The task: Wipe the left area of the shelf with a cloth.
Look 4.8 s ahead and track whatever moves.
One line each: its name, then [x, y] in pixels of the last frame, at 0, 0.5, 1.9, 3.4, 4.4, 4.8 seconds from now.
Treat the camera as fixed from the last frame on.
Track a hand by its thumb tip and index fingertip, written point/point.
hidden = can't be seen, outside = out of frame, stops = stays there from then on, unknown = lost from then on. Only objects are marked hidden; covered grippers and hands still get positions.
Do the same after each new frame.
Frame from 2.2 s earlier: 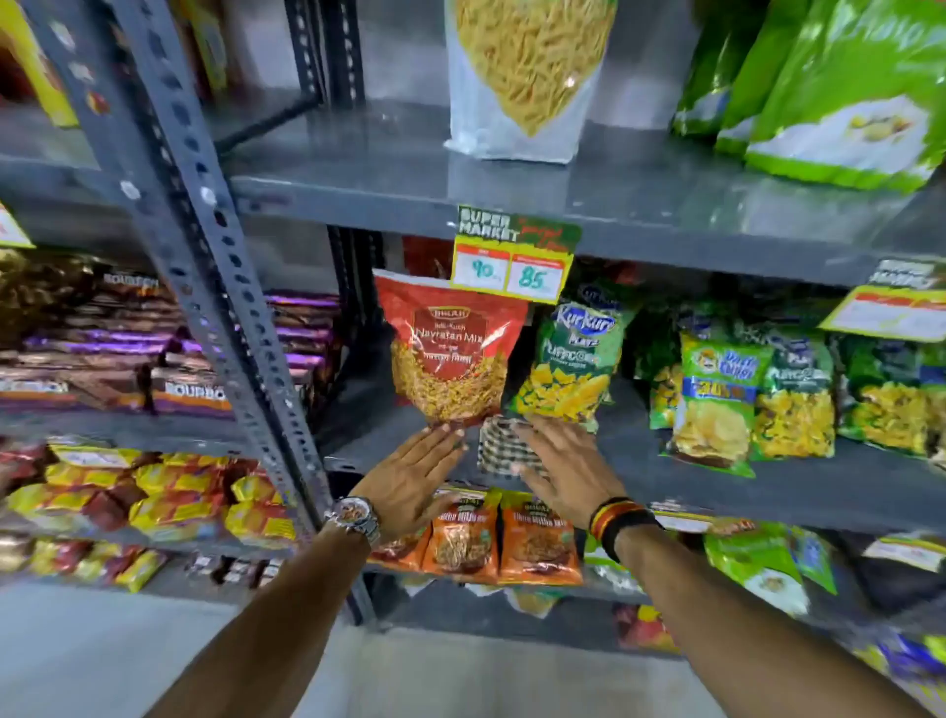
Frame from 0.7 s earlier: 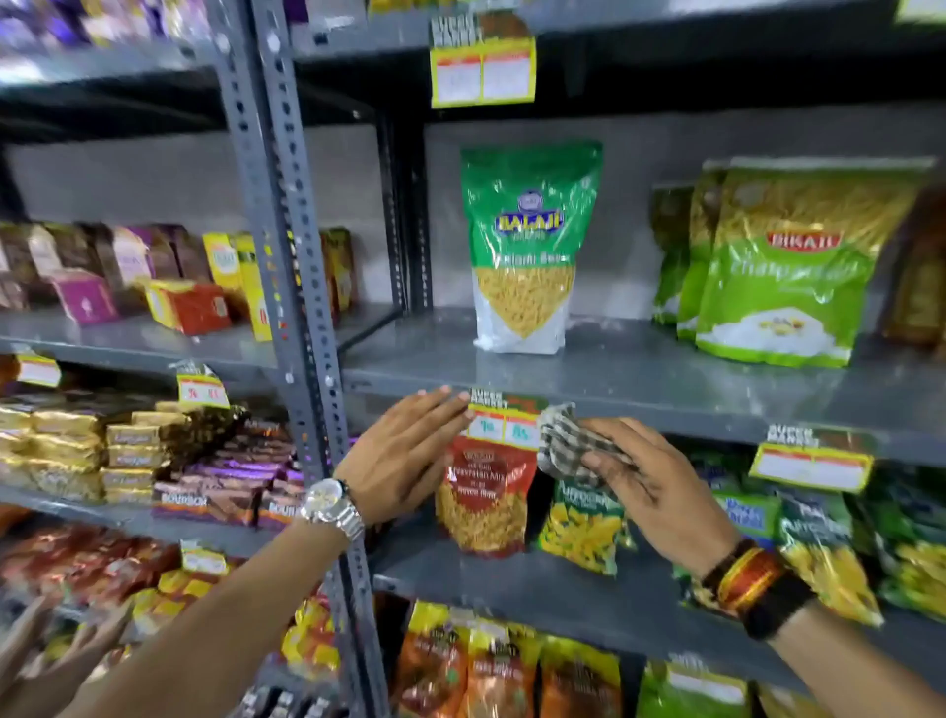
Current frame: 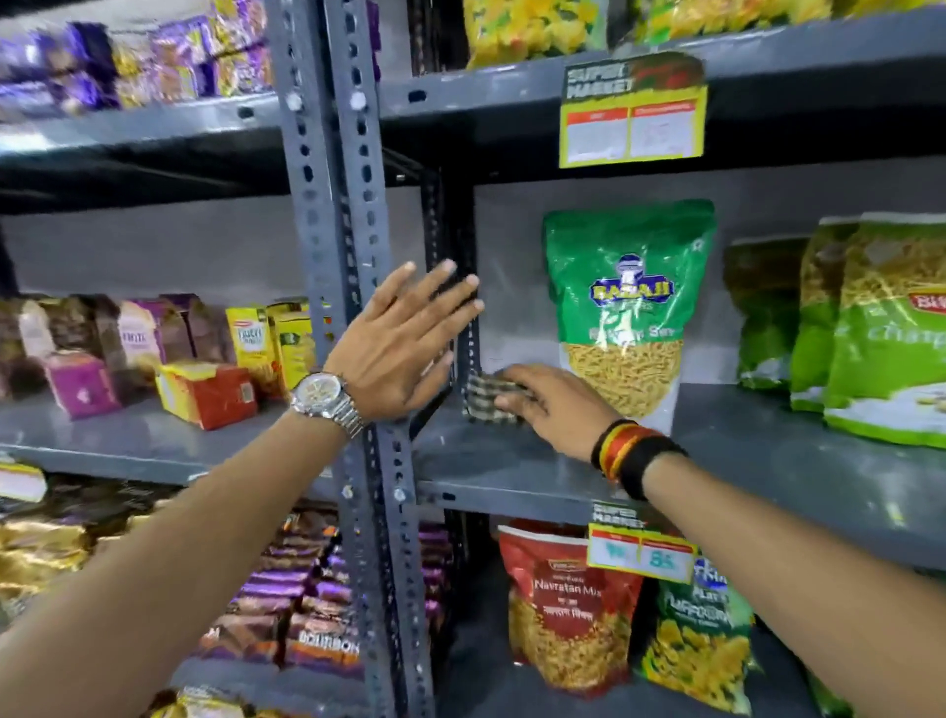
checkered cloth: [492, 398] [489, 363] [450, 427] [499, 445] [577, 455] [627, 456]
left hand: [446, 349]/[470, 296] [437, 363]/[464, 315] [437, 366]/[465, 320] [434, 367]/[462, 323] [438, 368]/[460, 325] [436, 371]/[455, 330]
right hand: [501, 397]/[497, 377] [495, 364]/[487, 350] [447, 428]/[435, 415] [511, 441]/[494, 425] [593, 461]/[571, 441] [643, 458]/[620, 439]

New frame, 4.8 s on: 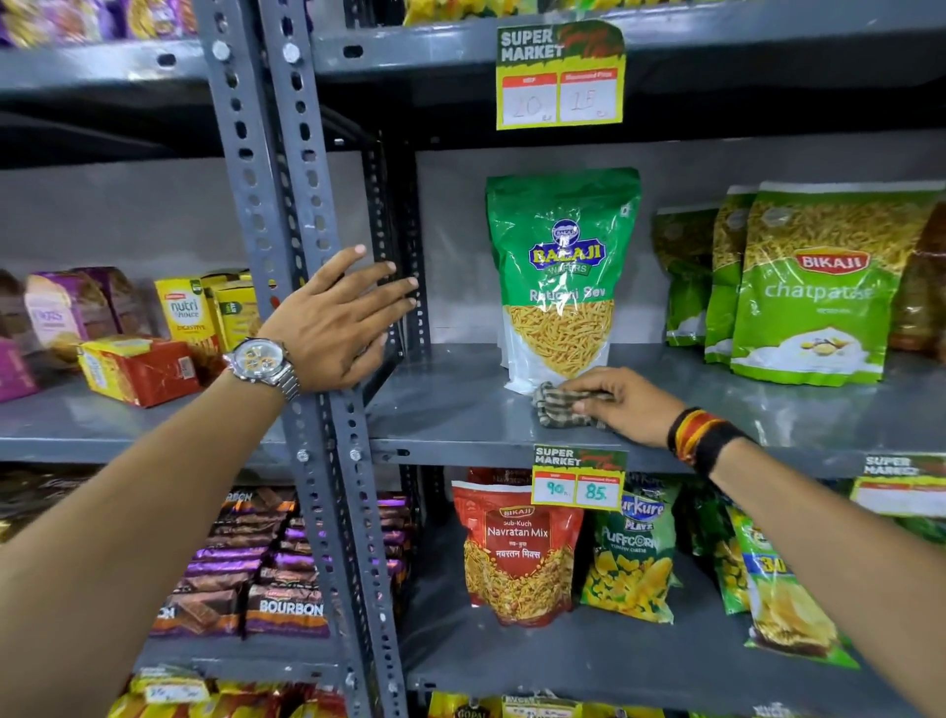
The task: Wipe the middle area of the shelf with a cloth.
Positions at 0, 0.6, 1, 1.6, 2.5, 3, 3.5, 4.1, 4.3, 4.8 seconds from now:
checkered cloth: [563, 406] [597, 397] [618, 422] [582, 400] [619, 415] [674, 433] [661, 337] [607, 335] [607, 345] [634, 329]
left hand: [383, 334]/[400, 294] [554, 460]/[534, 411] [553, 460]/[536, 405] [554, 458]/[533, 407] [554, 460]/[534, 412] [558, 459]/[539, 414] [619, 457]/[624, 411] stops
right hand: [576, 406]/[557, 391] [609, 395]/[588, 380] [639, 425]/[617, 415] [593, 394]/[574, 380] [633, 416]/[611, 404] [691, 429]/[664, 413] [669, 338]/[658, 324] [611, 336]/[608, 332] [619, 349]/[606, 343] [637, 330]/[633, 319]

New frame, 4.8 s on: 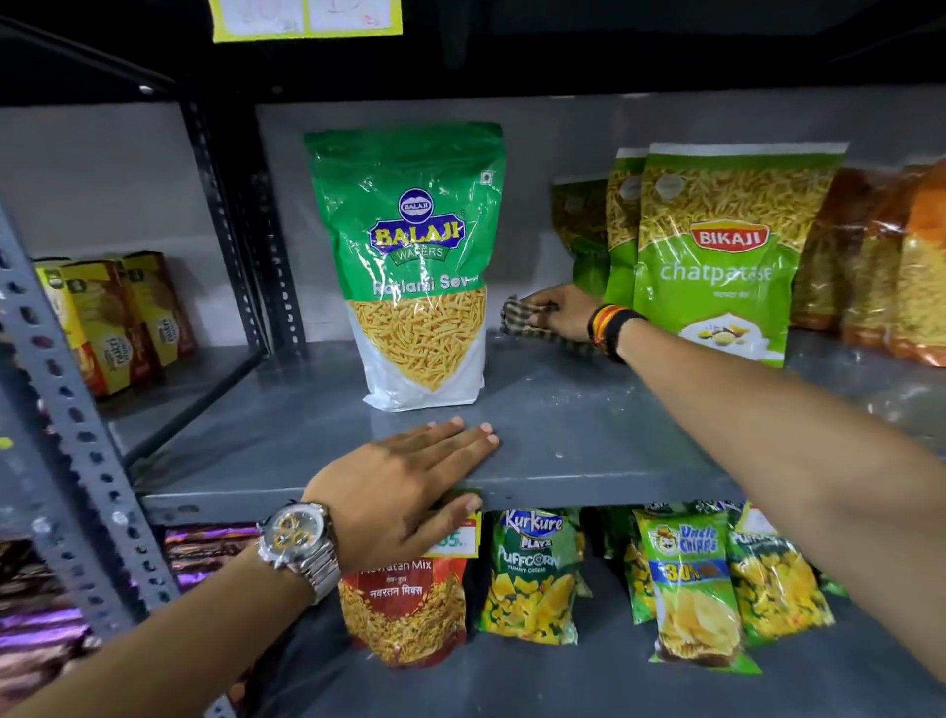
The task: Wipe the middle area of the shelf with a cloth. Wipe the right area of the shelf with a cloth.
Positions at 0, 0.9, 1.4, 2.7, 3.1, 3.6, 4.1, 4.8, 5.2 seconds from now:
checkered cloth: [528, 318] [538, 392] [542, 408] [615, 416] [674, 432] [654, 369] [722, 453] [723, 362] [621, 369]
left hand: [471, 493]/[486, 429] [472, 494]/[487, 433] [472, 498]/[477, 427] [474, 502]/[480, 433] [516, 498]/[506, 423] [632, 481]/[601, 409] [630, 482]/[595, 412] [632, 480]/[599, 409] [628, 480]/[601, 407]
right hand: [530, 320]/[527, 306] [545, 396]/[526, 380] [559, 414]/[542, 394] [631, 419]/[608, 395] [697, 431]/[666, 409] [672, 377]/[649, 357] [744, 453]/[706, 428] [737, 361]/[722, 343] [649, 370]/[625, 359]

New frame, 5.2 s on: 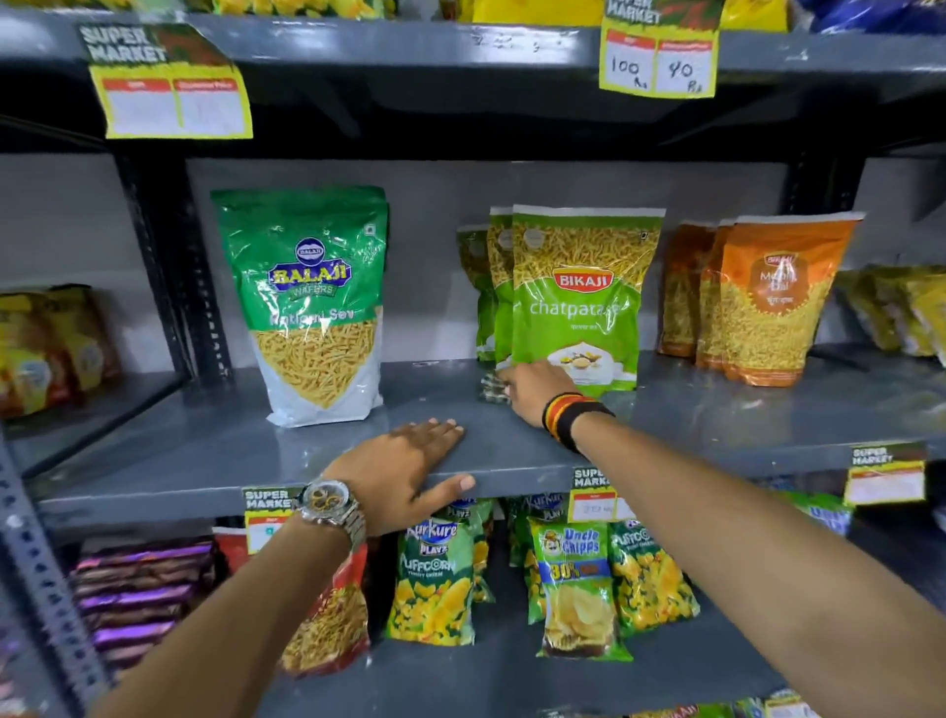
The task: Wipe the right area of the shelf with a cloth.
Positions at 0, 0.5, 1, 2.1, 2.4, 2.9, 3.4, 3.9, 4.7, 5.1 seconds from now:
checkered cloth: [497, 388] [552, 379] [554, 459] [616, 421] [658, 399] [706, 386] [602, 394] [647, 375] [625, 406] [757, 377]
left hand: [468, 476]/[463, 418] [469, 476]/[462, 419] [465, 480]/[461, 423] [583, 475]/[545, 418] [581, 472]/[546, 416] [586, 474]/[546, 418] [600, 470]/[553, 411] [602, 470]/[554, 412] [603, 474]/[553, 417] [623, 467]/[553, 411]
right hand: [517, 388]/[502, 380] [563, 376]/[554, 371] [567, 453]/[543, 438] [633, 414]/[607, 403] [668, 393]/[646, 381] [733, 390]/[709, 375] [614, 387]/[593, 377] [654, 369]/[635, 358] [639, 405]/[619, 394] [774, 379]/[747, 356]

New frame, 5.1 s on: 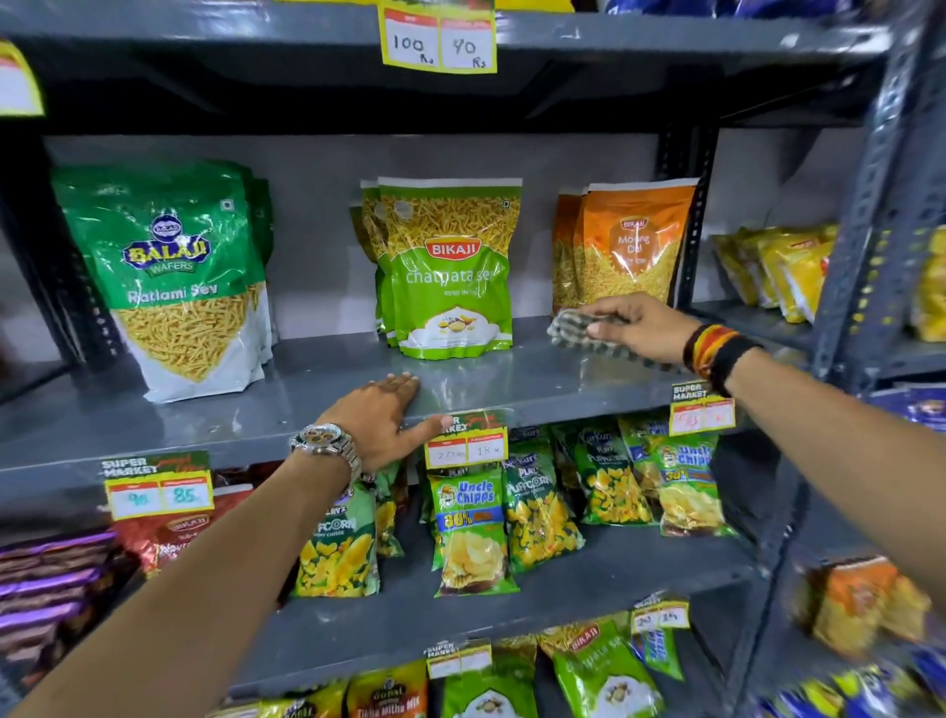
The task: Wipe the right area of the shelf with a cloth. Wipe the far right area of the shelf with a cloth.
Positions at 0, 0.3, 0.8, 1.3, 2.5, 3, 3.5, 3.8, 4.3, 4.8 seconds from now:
checkered cloth: [578, 330] [566, 298] [514, 300] [504, 318] [551, 365] [554, 368] [632, 318] [620, 342] [674, 337] [717, 303]
left hand: [450, 414]/[415, 373] [511, 411]/[487, 364] [519, 412]/[504, 358] [519, 414]/[505, 362] [521, 414]/[500, 369] [521, 417]/[500, 371] [582, 406]/[544, 361] [632, 399]/[592, 354] [631, 397]/[588, 354] [647, 391]/[596, 347]
right hand: [589, 330]/[571, 312] [577, 295]/[565, 290] [525, 296]/[522, 289] [511, 318]/[497, 315] [563, 363]/[545, 351] [569, 366]/[552, 355] [641, 315]/[624, 307] [630, 338]/[612, 331] [682, 332]/[664, 322] [733, 303]/[715, 292]

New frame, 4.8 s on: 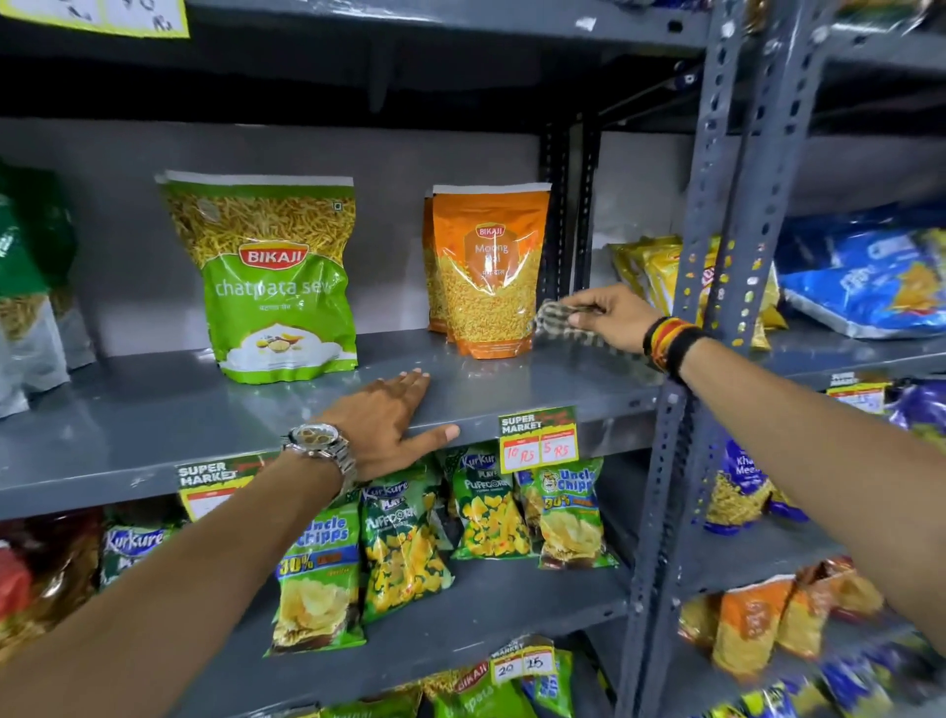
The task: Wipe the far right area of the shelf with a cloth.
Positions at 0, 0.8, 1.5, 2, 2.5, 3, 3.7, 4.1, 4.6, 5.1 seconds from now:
checkered cloth: [562, 321] [575, 373] [566, 314] [541, 326] [543, 350] [528, 358] [535, 397] [567, 340] [564, 387] [533, 584]
left hand: [456, 427]/[426, 371] [512, 425]/[491, 369] [513, 419]/[490, 362] [514, 426]/[493, 368] [474, 424]/[452, 367] [427, 440]/[408, 379] [426, 441]/[405, 382] [426, 439]/[405, 380] [425, 444]/[408, 384] [439, 625]/[444, 576]
right hand: [575, 322]/[562, 309] [586, 368]/[565, 354] [580, 314]/[584, 305] [544, 327]/[536, 324] [555, 350]/[541, 337] [534, 354]/[523, 344] [535, 386]/[515, 369] [580, 336]/[568, 326] [573, 386]/[561, 369] [538, 582]/[525, 567]

